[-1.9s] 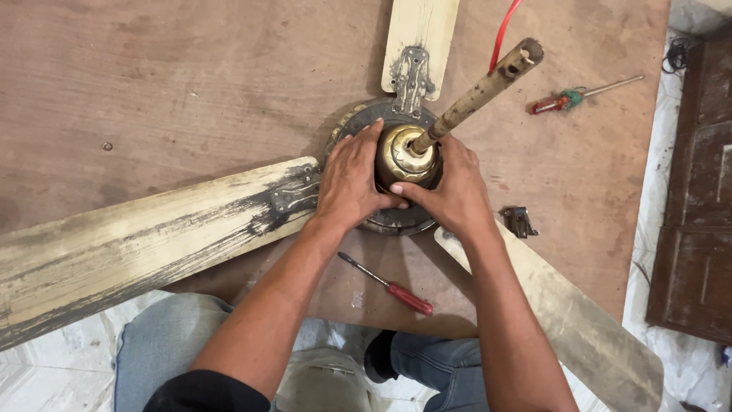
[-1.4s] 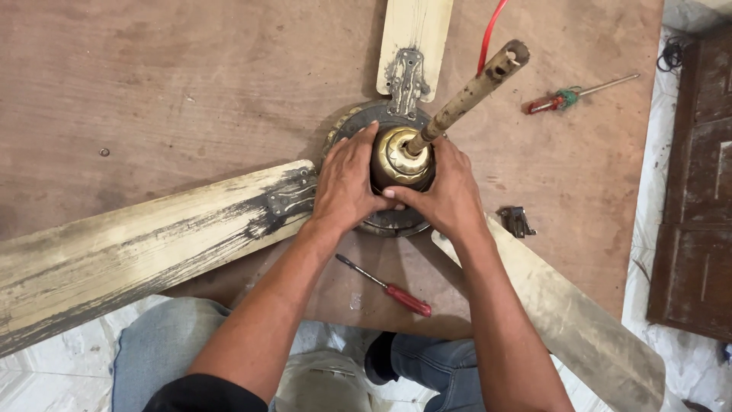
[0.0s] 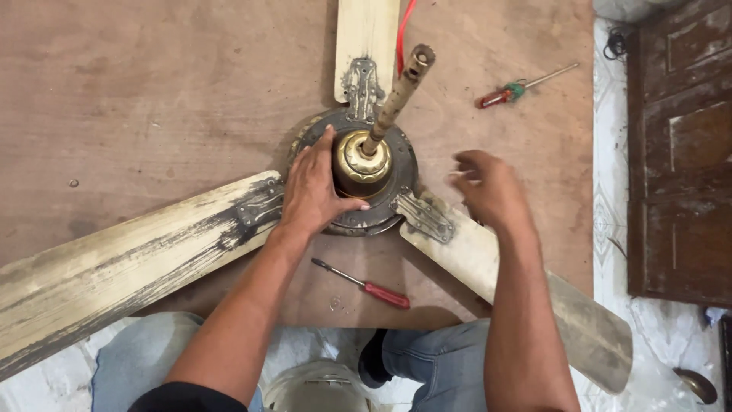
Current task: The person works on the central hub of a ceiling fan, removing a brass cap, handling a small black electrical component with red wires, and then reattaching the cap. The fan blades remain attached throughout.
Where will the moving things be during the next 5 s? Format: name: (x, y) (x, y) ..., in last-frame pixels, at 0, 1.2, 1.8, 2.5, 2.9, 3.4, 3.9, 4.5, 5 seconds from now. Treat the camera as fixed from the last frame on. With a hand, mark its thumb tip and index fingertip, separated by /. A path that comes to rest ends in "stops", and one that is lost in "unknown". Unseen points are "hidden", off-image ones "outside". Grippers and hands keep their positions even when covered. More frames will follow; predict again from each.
black shackle bracket with rubber roller: (479, 207) (479, 207) (479, 207) (479, 207) (479, 207) (479, 207) (479, 207) (479, 207) (475, 186)
left hand: (366, 210)/(326, 125) (366, 204)/(327, 128) (360, 198)/(331, 133) (357, 197)/(328, 131) (361, 197)/(331, 132) (359, 195)/(330, 130) (357, 190)/(331, 133) (360, 196)/(327, 129) (349, 231)/(311, 165)
right hand: (452, 180)/(459, 157) (356, 188)/(383, 114) (333, 163)/(362, 129) (329, 165)/(371, 128) (352, 148)/(370, 125) (338, 159)/(369, 128) (330, 168)/(369, 127) (330, 170)/(373, 127) (464, 186)/(472, 171)

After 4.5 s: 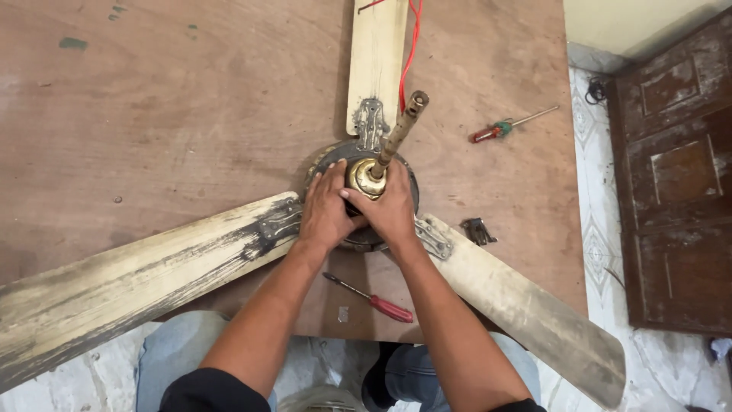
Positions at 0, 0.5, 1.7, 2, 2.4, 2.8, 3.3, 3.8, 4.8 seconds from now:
black shackle bracket with rubber roller: (476, 231) (473, 209) (377, 247) (374, 245) (365, 243) (363, 243) (324, 240) (322, 265) (341, 257)
dark metal bolt: (488, 233) (488, 233) (488, 233) (488, 233) (494, 224) (500, 214) (379, 268) (371, 267) (373, 263)
brass bell-shaped cap: (366, 181) (380, 188) stops
left hand: (368, 217)/(341, 158) (359, 246)/(327, 187) (369, 228)/(374, 221) (380, 241)/(379, 230) (373, 245)/(372, 225) (374, 242)/(368, 227) (332, 238)/(328, 222) (329, 264)/(326, 247) (345, 254)/(345, 229)
right hand: (342, 192)/(380, 156) (463, 211)/(470, 197) (411, 239)/(418, 221) (491, 227)/(504, 224) (485, 228)/(492, 227) (490, 217)/(501, 214) (386, 275)/(387, 262) (382, 268)/(377, 258) (378, 251)/(368, 244)

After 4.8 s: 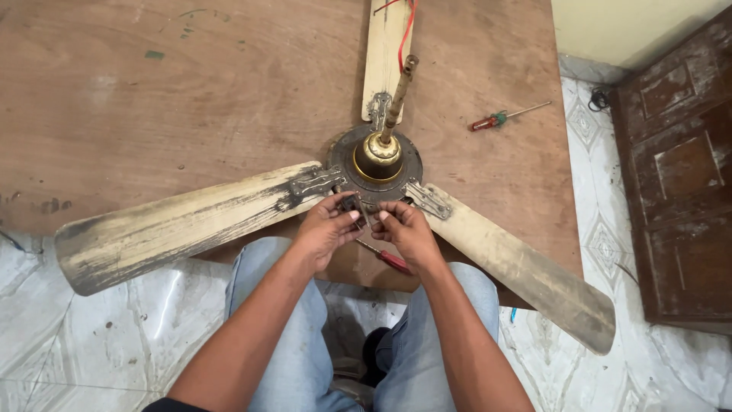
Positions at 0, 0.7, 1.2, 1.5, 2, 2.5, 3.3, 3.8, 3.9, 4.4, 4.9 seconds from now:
black shackle bracket with rubber roller: (351, 208) (346, 214) (369, 225) (371, 220) (369, 223) (413, 245) (470, 124) (429, 71) (429, 73) (429, 71) (452, 82)
dark metal bolt: (376, 214) (379, 223) hidden hidden hidden (351, 230) (355, 148) (401, 75) (401, 77) (399, 78) (406, 78)
red electrical wire: (411, 21) (411, 21) (411, 21) (411, 21) (411, 21) (411, 21) (411, 21) (411, 21) (411, 21) (436, 16) (431, 59)
left hand: (355, 212)/(356, 196) (347, 209)/(354, 205) (369, 226)/(375, 210) (366, 224)/(375, 208) (373, 231)/(374, 212) (352, 231)/(357, 225) (358, 151)/(362, 148) (422, 95)/(398, 82) (421, 94)/(397, 84) (412, 96)/(402, 82) (417, 97)/(409, 83)
right hand: (382, 213)/(375, 209) (382, 222)/(380, 214) (377, 223)/(376, 220) (383, 216)/(375, 217) (374, 238)/(370, 223) (411, 255)/(411, 243) (467, 127)/(460, 112) (432, 67)/(425, 62) (430, 70)/(423, 65) (430, 67)/(423, 63) (458, 84)/(445, 79)

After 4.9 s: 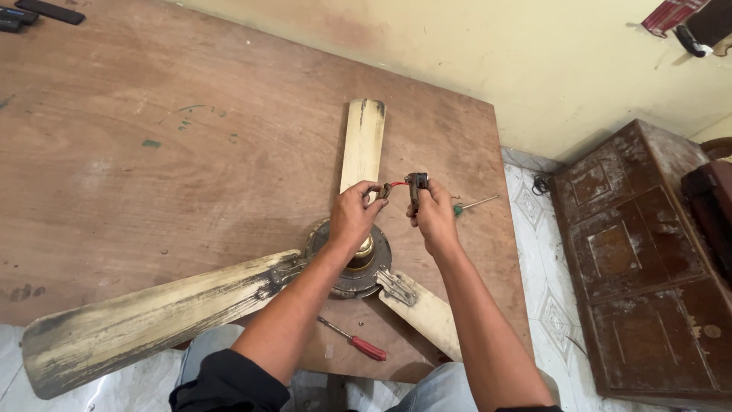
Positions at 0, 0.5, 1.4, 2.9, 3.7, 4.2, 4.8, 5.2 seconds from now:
black shackle bracket with rubber roller: (416, 189) (419, 179) (394, 176) stops
red electrical wire: (398, 183) (402, 182) hidden (440, 180) stops
left hand: (386, 203)/(379, 190) (363, 186)/(367, 176) (385, 187)/(381, 177) (367, 190)/(372, 187) (374, 181)/(375, 177) (370, 185)/(372, 183) (376, 184)/(376, 177) (374, 184)/(376, 175)
right hand: (421, 191)/(410, 186) (420, 182)/(416, 176) (391, 188)/(389, 176) stops

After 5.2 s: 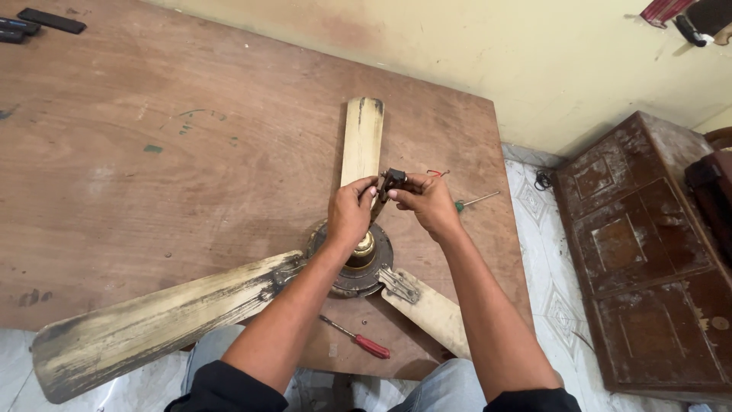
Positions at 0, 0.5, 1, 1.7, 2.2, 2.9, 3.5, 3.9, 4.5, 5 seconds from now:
left hand: (374, 186)/(376, 177) (377, 189)/(379, 183) (382, 192)/(384, 187) (375, 192)/(374, 187) (382, 180)/(380, 195) (403, 183)/(382, 183) (398, 191)/(381, 180) (394, 192)/(383, 176) (397, 192)/(384, 177) (405, 186)/(386, 184)
right hand: (392, 193)/(389, 181) (392, 197)/(390, 183) (394, 194)/(392, 183) (394, 197)/(392, 185) (386, 202)/(386, 187) (388, 200)/(391, 190) (389, 202)/(389, 187) (395, 200)/(390, 192) (398, 202)/(396, 201) (397, 196)/(393, 206)

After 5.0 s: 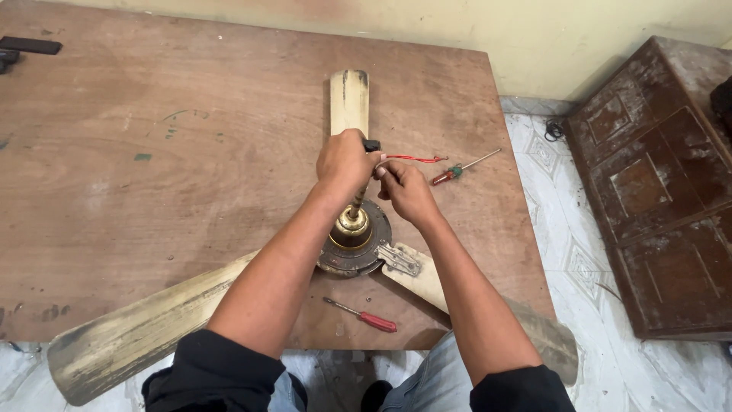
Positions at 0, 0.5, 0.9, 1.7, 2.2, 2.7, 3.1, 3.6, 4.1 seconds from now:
small metal nut: (368, 299) (368, 299) (368, 299) (368, 299) (373, 293) (377, 288) (380, 285) (395, 236) (393, 175)
left hand: (384, 156)/(365, 156) (384, 177)/(361, 112) (382, 183)/(385, 142) (372, 171)/(381, 137) (375, 172)/(381, 134) (373, 173)/(381, 135) (372, 172)/(380, 135) (370, 169)/(376, 131) (371, 167)/(377, 128)
right hand: (379, 168)/(378, 179) (384, 164)/(384, 182) (384, 164)/(382, 181) (374, 268)/(377, 269) (372, 296)/(371, 286) (375, 294)/(374, 289) (381, 287)/(377, 283) (403, 234)/(403, 229) (405, 174)/(405, 169)

